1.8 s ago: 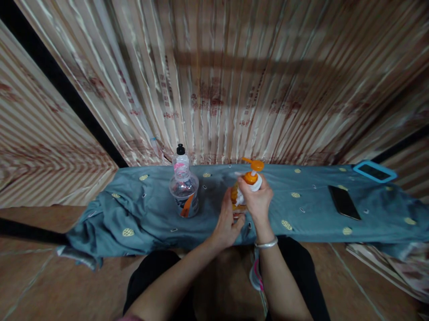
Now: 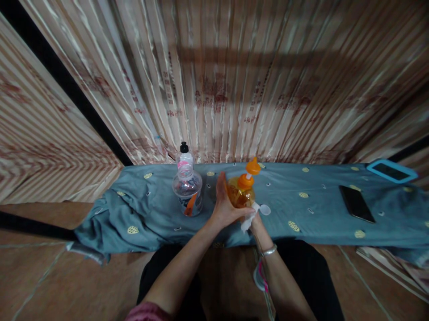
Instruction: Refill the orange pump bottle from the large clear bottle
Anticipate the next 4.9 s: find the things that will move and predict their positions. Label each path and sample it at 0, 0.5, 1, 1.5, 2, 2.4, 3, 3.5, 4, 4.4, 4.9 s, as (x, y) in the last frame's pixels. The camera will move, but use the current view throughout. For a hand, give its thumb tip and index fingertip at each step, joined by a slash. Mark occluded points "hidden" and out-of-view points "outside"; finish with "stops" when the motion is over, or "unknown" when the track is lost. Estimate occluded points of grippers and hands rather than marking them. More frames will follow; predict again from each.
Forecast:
orange pump bottle: (241, 192) (236, 190) (231, 187) (232, 191) (235, 190) (233, 187) (233, 180) (229, 175) (244, 176) (254, 175) (267, 161)
white tissue: (250, 218) (251, 194) (235, 196) (232, 186) (238, 202) (241, 210) (237, 230) (240, 219) (239, 223) stops
left hand: (253, 210)/(225, 173) (240, 202)/(230, 179) (236, 203)/(228, 181) (239, 207)/(232, 184) (244, 203)/(232, 181) (241, 196)/(230, 176) (243, 188)/(231, 170) (238, 181)/(225, 164) (250, 187)/(240, 168) (263, 191)/(245, 164) (259, 196)/(253, 175)
right hand: (245, 195)/(236, 190) (249, 169)/(238, 171) (237, 183)/(236, 173) (233, 176)/(232, 171) unknown

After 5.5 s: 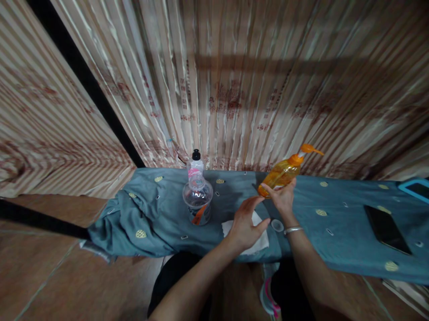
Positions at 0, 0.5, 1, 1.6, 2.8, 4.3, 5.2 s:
small clear bottle with pink label: (196, 169) (196, 169) (196, 169) (195, 173) (244, 214) stops
black bottle cap: (196, 154) (196, 154) (196, 154) (196, 156) (253, 203) (254, 206) (258, 205)
left hand: (268, 221)/(267, 201) (240, 227)/(245, 214) (227, 223)/(236, 212) (241, 232)/(247, 219) (257, 226)/(238, 194) (258, 229)/(240, 197) (260, 229)/(242, 196)
right hand: (262, 185)/(292, 177) (261, 215)/(261, 203) (252, 217)/(252, 207) (194, 165)/(197, 153) (247, 210)/(251, 198) (250, 209)/(257, 199) (253, 208)/(259, 202)

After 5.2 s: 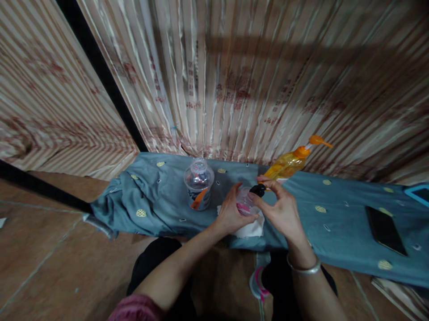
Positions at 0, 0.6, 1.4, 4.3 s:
black bottle cap: (258, 190) (259, 190) (271, 185) hidden
large clear bottle: (199, 185) (199, 185) (199, 185) (293, 268)
left hand: (257, 217)/(242, 184) (258, 217)/(243, 184) (259, 218)/(243, 184) (254, 220)/(229, 181)
right hand: (253, 194)/(259, 189) (254, 196)/(257, 183) (266, 191)/(268, 181) (290, 293)/(299, 250)

